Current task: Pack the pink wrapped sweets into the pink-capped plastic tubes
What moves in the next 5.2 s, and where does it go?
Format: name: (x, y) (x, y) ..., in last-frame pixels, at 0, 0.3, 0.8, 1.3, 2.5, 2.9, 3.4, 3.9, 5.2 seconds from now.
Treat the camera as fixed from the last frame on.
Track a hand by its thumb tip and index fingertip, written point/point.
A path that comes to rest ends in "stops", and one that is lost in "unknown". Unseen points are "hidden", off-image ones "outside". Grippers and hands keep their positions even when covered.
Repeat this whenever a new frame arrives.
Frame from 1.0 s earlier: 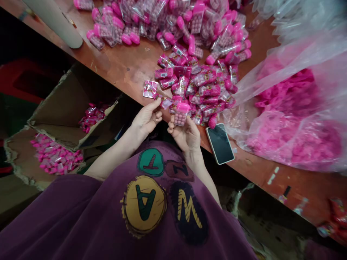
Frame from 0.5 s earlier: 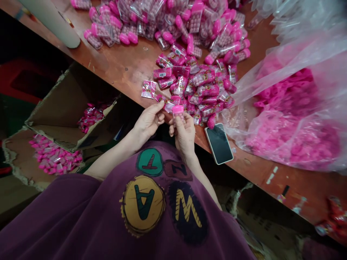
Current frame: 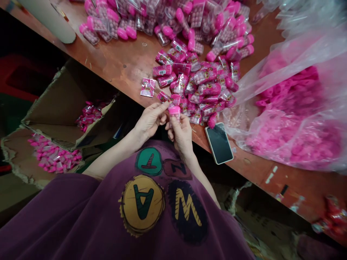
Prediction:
pink-capped tube of sweets: (175, 115) (174, 115) (174, 116) (176, 117) (174, 117) (173, 115) (170, 115) (174, 110) (176, 103)
pink printed label sleeve: (169, 107) (171, 108) (172, 112) (173, 110) (172, 110) (170, 106) (167, 106) (174, 108) (176, 103)
stack of pink label sleeves: (147, 87) (147, 87) (147, 87) (147, 87) (147, 87) (147, 87) (147, 87) (147, 87) (153, 101)
left hand: (172, 101)/(165, 111) (174, 103)/(167, 113) (177, 103)/(172, 118) (178, 108)/(172, 119) (178, 108)/(172, 117) (176, 103)/(170, 117) (172, 107)/(168, 118) (179, 114)/(175, 124) (146, 97)/(144, 100)
right hand: (173, 116)/(175, 117) (170, 117)/(175, 116) (173, 117)/(174, 118) (171, 119)/(176, 116) (171, 118)/(175, 115) (175, 122)/(177, 115) (171, 121)/(178, 116) (177, 118)/(180, 111) (149, 110)/(150, 100)

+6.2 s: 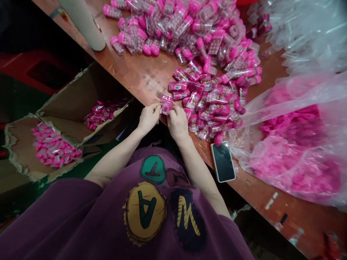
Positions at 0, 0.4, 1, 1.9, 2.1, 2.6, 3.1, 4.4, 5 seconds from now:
pink-capped tube of sweets: hidden hidden hidden hidden (227, 63) (188, 119) (184, 127) (183, 126) (181, 129)
pink printed label sleeve: hidden (167, 106) (182, 107) (171, 103) (169, 103) (178, 108) (182, 116) (181, 118) (179, 119)
left hand: (162, 107)/(165, 108) (160, 104)/(163, 106) (190, 109)/(179, 118) (172, 92)/(166, 100) (170, 90)/(165, 98) (180, 102)/(174, 111) (190, 113)/(181, 125) (192, 123)/(183, 132) (188, 125)/(182, 131)
right hand: (167, 113)/(166, 113) (174, 116)/(170, 111) (189, 111)/(192, 105) (212, 72)/(212, 66) (219, 64)/(220, 61) (189, 118)/(191, 119) (188, 128)/(188, 128) (186, 128)/(188, 120) (180, 135)/(186, 124)

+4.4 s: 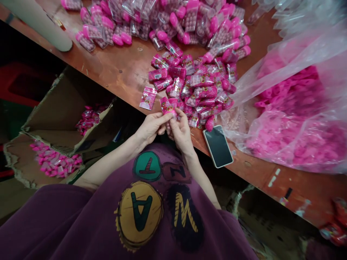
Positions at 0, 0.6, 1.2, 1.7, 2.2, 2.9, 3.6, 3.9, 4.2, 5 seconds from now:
stack of pink label sleeves: (148, 98) (148, 98) (148, 98) (152, 98) (151, 96) (144, 92) (170, 100) (158, 103) (149, 95) (149, 95)
pink-capped tube of sweets: (171, 117) (169, 120) (173, 110) (173, 107) hidden hidden hidden hidden hidden hidden
pink printed label sleeve: hidden hidden hidden hidden hidden (156, 100) (152, 103) (145, 95) (153, 103) (162, 90)
left hand: (175, 112)/(169, 122) (172, 115)/(168, 122) (174, 118)/(174, 128) (135, 96)/(137, 102) (144, 95)/(143, 105) (154, 98)/(149, 110) (154, 93)/(149, 105) (145, 85)/(140, 100) (154, 90)/(150, 104) (162, 84)/(155, 96)
right hand: (170, 118)/(173, 109) (166, 126)/(172, 114) (174, 118)/(177, 107) (145, 111)/(149, 101) (155, 106)/(153, 105) (158, 109)/(154, 106) (170, 100)/(174, 90) (159, 105)/(165, 94) (155, 99)/(156, 104) (218, 50)/(211, 52)

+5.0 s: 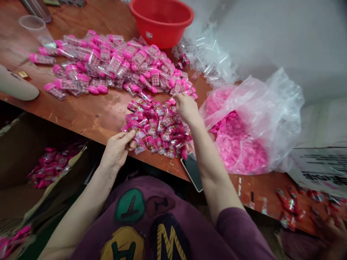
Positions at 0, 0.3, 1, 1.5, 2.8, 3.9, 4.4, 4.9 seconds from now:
pink-capped tube of sweets: hidden (175, 88) (149, 150) (154, 157) (150, 159) (152, 159) (148, 157) (148, 149)
pink printed label sleeve: (139, 135) (137, 138) (139, 146) (144, 148) (145, 150) (148, 155) (146, 151) (148, 147)
left hand: (138, 131)/(133, 139) (136, 133)/(129, 142) (137, 139)/(134, 149) (141, 143)/(137, 152) (143, 144)/(141, 154) (153, 157)/(148, 164) (149, 152)/(146, 165) (150, 152)/(149, 162)
right hand: (176, 100)/(172, 99) (173, 95)/(171, 95) (144, 156)/(146, 153) (149, 160)/(151, 158) (150, 159)/(151, 152) (147, 165)/(153, 149) (149, 163)/(152, 151) (150, 157)/(152, 145)

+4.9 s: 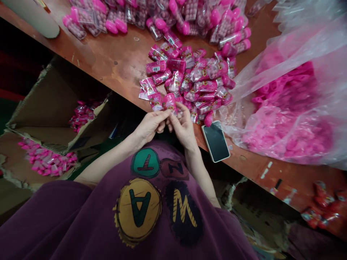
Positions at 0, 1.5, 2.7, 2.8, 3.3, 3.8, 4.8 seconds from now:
pink printed label sleeve: hidden (153, 110) (168, 104) (168, 101) (162, 94) (157, 91) (160, 92)
left hand: (173, 107)/(169, 120) (153, 112)/(152, 120) (171, 102)/(163, 113) (173, 100)/(164, 111) (161, 87)/(155, 99) (154, 83)/(150, 95) (155, 86)/(153, 93)
right hand: (171, 113)/(176, 103) (157, 121)/(155, 112) (174, 102)/(171, 109) (175, 100)/(173, 108) (216, 38)/(208, 54) unknown

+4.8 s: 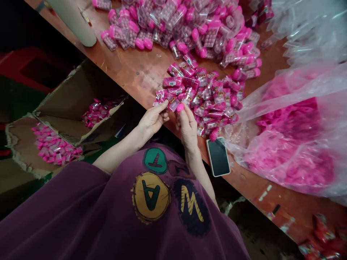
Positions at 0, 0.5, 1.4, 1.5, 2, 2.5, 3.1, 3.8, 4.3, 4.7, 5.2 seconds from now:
stack of pink label sleeves: (161, 97) (161, 97) (161, 97) (161, 97) (161, 97) (161, 97) (162, 99) (159, 103) (156, 102) (155, 99) (153, 92)
pink-capped tube of sweets: hidden (178, 116) (179, 117) (179, 117) (176, 114) (177, 107) (179, 110) (181, 113) hidden hidden hidden
pink printed label sleeve: (172, 105) (172, 105) (174, 110) (173, 110) (174, 108) (177, 106) (179, 110) (181, 113) hidden hidden hidden
pink printed label sleeve: hidden hidden hidden hidden hidden hidden hidden (159, 109) (159, 110) (161, 102) (155, 100)
left hand: (170, 100)/(166, 105) (169, 99)/(164, 109) (178, 108)/(172, 117) (178, 109)/(173, 116) (177, 112)/(172, 122) (177, 114)/(173, 125) unknown

